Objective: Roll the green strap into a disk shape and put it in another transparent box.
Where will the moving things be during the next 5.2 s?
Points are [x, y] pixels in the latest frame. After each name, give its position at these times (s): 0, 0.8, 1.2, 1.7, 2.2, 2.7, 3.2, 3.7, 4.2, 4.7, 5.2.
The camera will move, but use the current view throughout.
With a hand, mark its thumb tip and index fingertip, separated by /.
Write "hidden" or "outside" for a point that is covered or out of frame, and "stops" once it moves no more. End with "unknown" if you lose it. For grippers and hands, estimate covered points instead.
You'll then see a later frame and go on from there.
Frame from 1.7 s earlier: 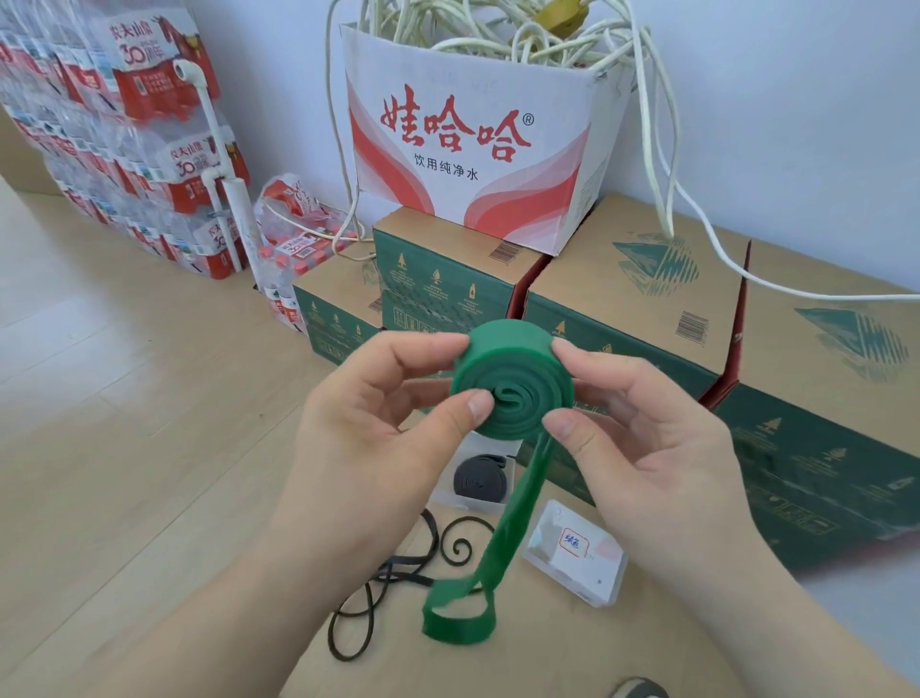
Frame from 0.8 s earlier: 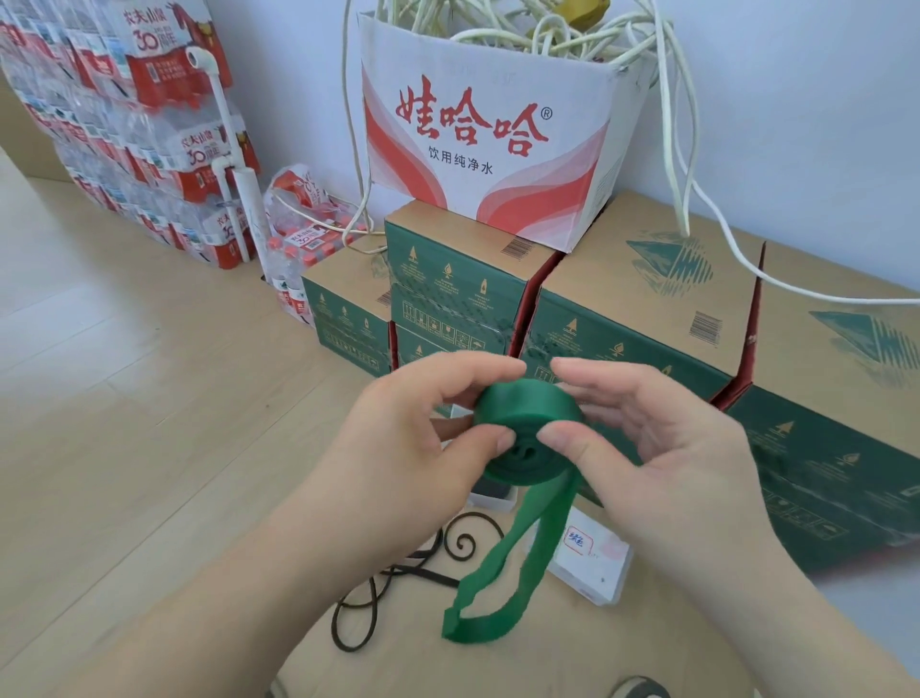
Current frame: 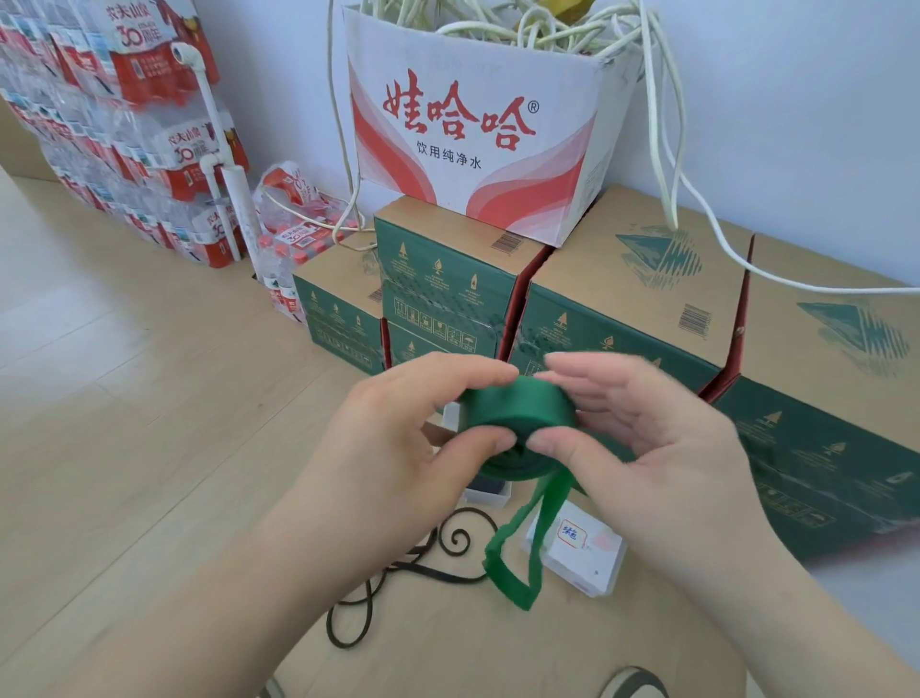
green strap: [517, 429] [520, 422] [529, 408] [520, 424] [521, 394] [522, 417] [523, 426] [506, 391] [523, 455] [526, 419] [520, 424]
left hand: [496, 429]/[512, 374] [492, 438]/[497, 370] [499, 427]/[482, 353] [490, 427]/[511, 370] [496, 408]/[486, 356] [497, 410]/[508, 358] [513, 426]/[502, 355] [467, 382]/[461, 339] [493, 431]/[513, 371] [491, 424]/[473, 364] [487, 425]/[493, 366]
right hand: [538, 440]/[545, 372] [554, 431]/[552, 362] [587, 393]/[564, 346] [561, 401]/[553, 362] [578, 399]/[572, 364] [573, 396]/[570, 358] [563, 411]/[541, 389] [563, 400]/[563, 348] [559, 418]/[526, 393] [578, 410]/[556, 363] [564, 422]/[571, 375]

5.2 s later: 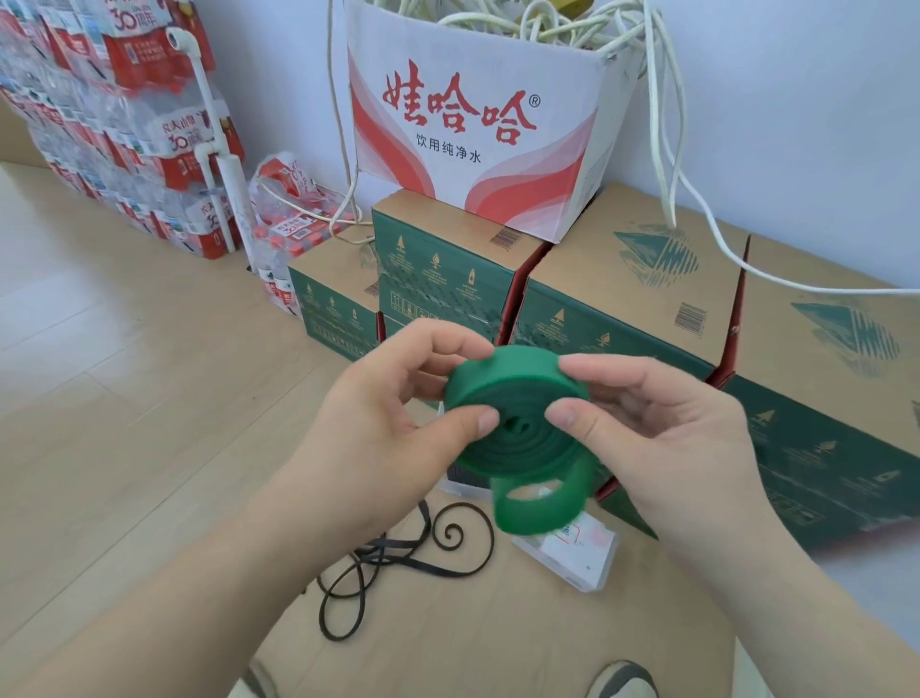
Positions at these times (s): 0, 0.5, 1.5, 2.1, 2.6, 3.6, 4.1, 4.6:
green strap: [517, 417] [524, 395] [498, 380] [530, 465] [527, 456] [525, 473] [550, 472] [539, 493]
left hand: [485, 419]/[491, 360] [482, 396]/[477, 341] [466, 376]/[459, 318] [510, 471]/[488, 402] [501, 418]/[515, 378] [505, 443]/[521, 417] [515, 446]/[535, 402] [512, 457]/[539, 420]
right hand: [562, 416]/[569, 369] [596, 384]/[586, 342] [544, 406]/[566, 354] [557, 445]/[553, 405] [554, 421]/[570, 374] [528, 447]/[555, 386] [550, 427]/[565, 404] [551, 450]/[567, 433]

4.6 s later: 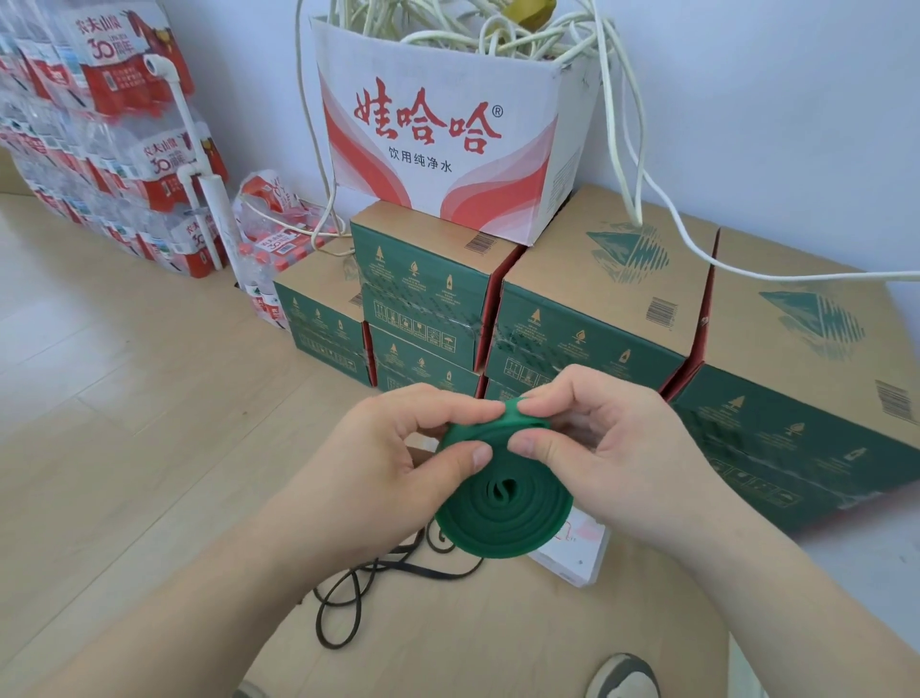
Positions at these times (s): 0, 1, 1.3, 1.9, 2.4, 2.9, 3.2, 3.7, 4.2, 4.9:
green strap: [503, 484] [513, 512] [507, 532] [503, 538] [509, 545] [501, 534] [520, 519] [539, 501] [551, 537] [551, 556]
transparent box with white paper in lid: [574, 547] [574, 547] [552, 521] [537, 520] [536, 521] [538, 506] [542, 508] [545, 491] [538, 513] [536, 527]
left hand: [477, 451]/[501, 414] [510, 493]/[520, 479] [504, 518]/[510, 507] [500, 525]/[508, 519] [504, 534]/[508, 537] [497, 517]/[505, 507] [515, 504]/[522, 493] [532, 489]/[543, 480] [547, 522]/[560, 513] [535, 557]/[545, 537]
right hand: [515, 442]/[526, 425] [530, 523]/[531, 515] [532, 550]/[534, 518] [522, 520]/[533, 492] [521, 531]/[531, 506] [558, 481]/[548, 469] [551, 468]/[540, 461] [571, 490]/[572, 487] [562, 529]/[565, 512] [566, 542]/[558, 547]

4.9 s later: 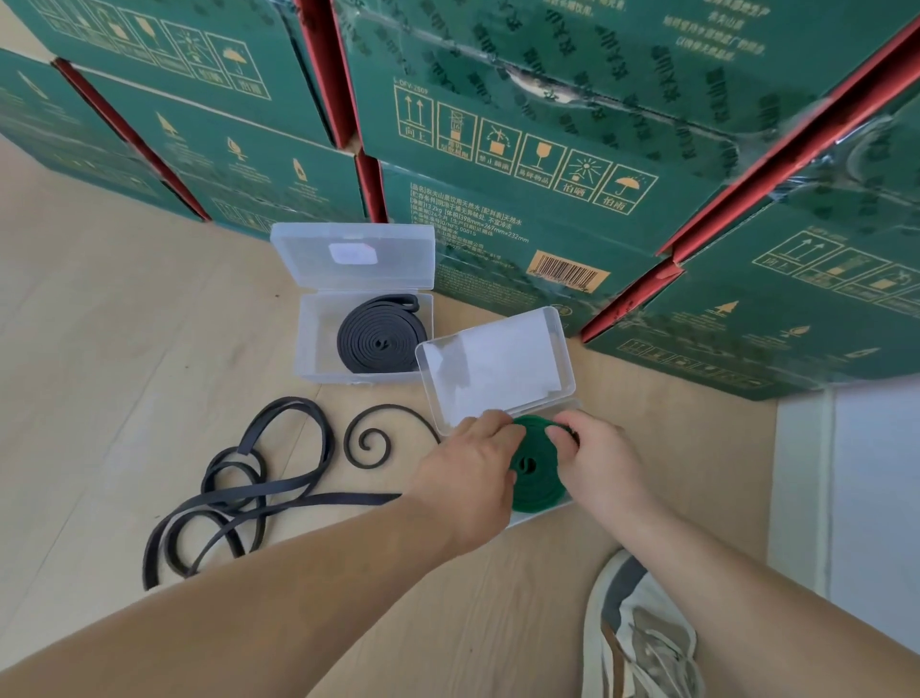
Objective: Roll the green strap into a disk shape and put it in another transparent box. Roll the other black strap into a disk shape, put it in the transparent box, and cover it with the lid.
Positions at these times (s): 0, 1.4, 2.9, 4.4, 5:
long thin black strap: [266, 489] [266, 489] [266, 489] [161, 490] hidden
transparent box with white paper in lid: [506, 414] [516, 413] [541, 428] stops
left hand: [509, 467]/[522, 428] [485, 476]/[460, 402] [319, 486]/[342, 450] [306, 534]/[329, 500] [268, 396]/[224, 347]
right hand: [556, 426]/[543, 436] [507, 493]/[528, 412] [400, 466]/[413, 437] [388, 438]/[395, 435] [116, 365]/[142, 379]

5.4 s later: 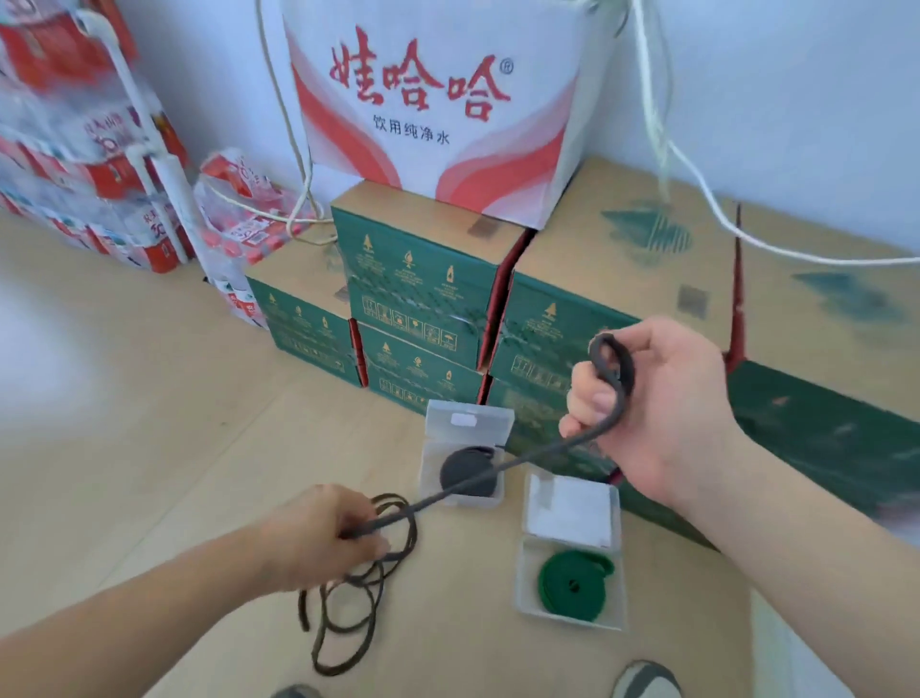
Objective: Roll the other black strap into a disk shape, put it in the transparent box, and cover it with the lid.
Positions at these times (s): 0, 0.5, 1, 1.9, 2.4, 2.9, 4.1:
long thin black strap: [402, 512] [522, 429] [506, 479] [496, 487] [457, 431] [515, 438] [500, 430]
left hand: [383, 543]/[360, 545] [618, 450]/[671, 441] [549, 603]/[491, 585] [543, 553]/[562, 496] [442, 513]/[471, 515] [560, 520]/[536, 428] [501, 517]/[544, 463]
right hand: [610, 343]/[631, 366] [634, 536]/[580, 434] [686, 377]/[654, 387] [551, 533]/[553, 547] [605, 634]/[603, 617] [544, 530]/[527, 440] [578, 444]/[543, 452]

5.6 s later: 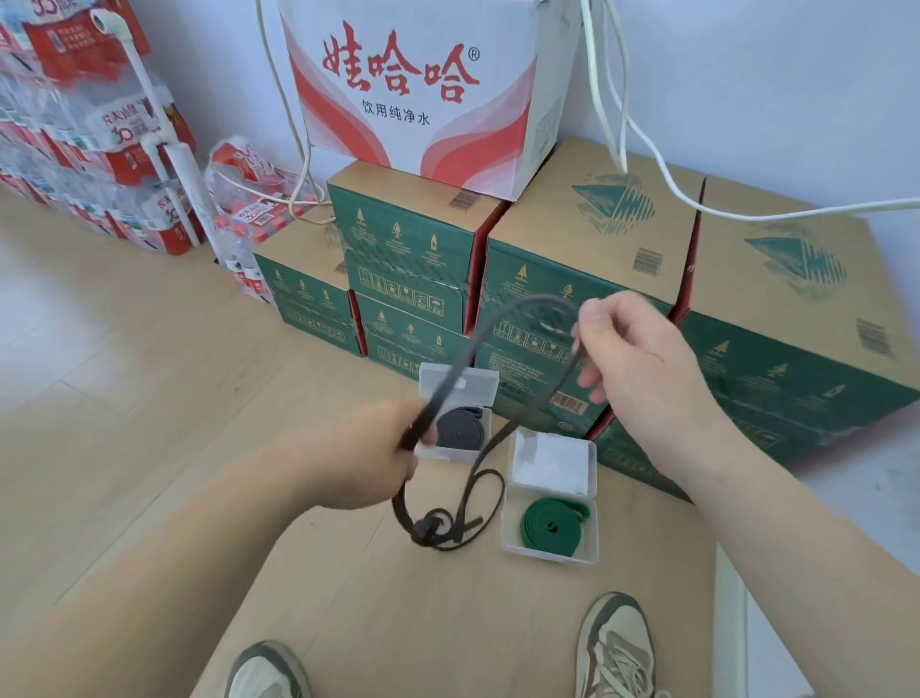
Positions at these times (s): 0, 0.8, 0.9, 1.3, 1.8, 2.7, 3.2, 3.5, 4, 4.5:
long thin black strap: [457, 374] [456, 409] [464, 398] [477, 366] [470, 385] [506, 343] [503, 395] [539, 536] [493, 519] [498, 530]
left hand: [409, 454]/[434, 445] [450, 439]/[460, 398] [421, 480]/[436, 468] [470, 392]/[477, 315] [402, 443]/[424, 444] [395, 432]/[403, 438] [492, 396]/[513, 389] [454, 418]/[454, 412] [460, 399]/[495, 397] [450, 356]/[453, 335]
right hand: [596, 295]/[576, 342] [490, 368]/[481, 396] [538, 319]/[514, 345] [545, 326]/[513, 375] [570, 289]/[555, 320] [669, 253]/[617, 298] [496, 342]/[467, 358] [583, 295]/[555, 359] [457, 387]/[445, 347] [506, 358]/[473, 376]

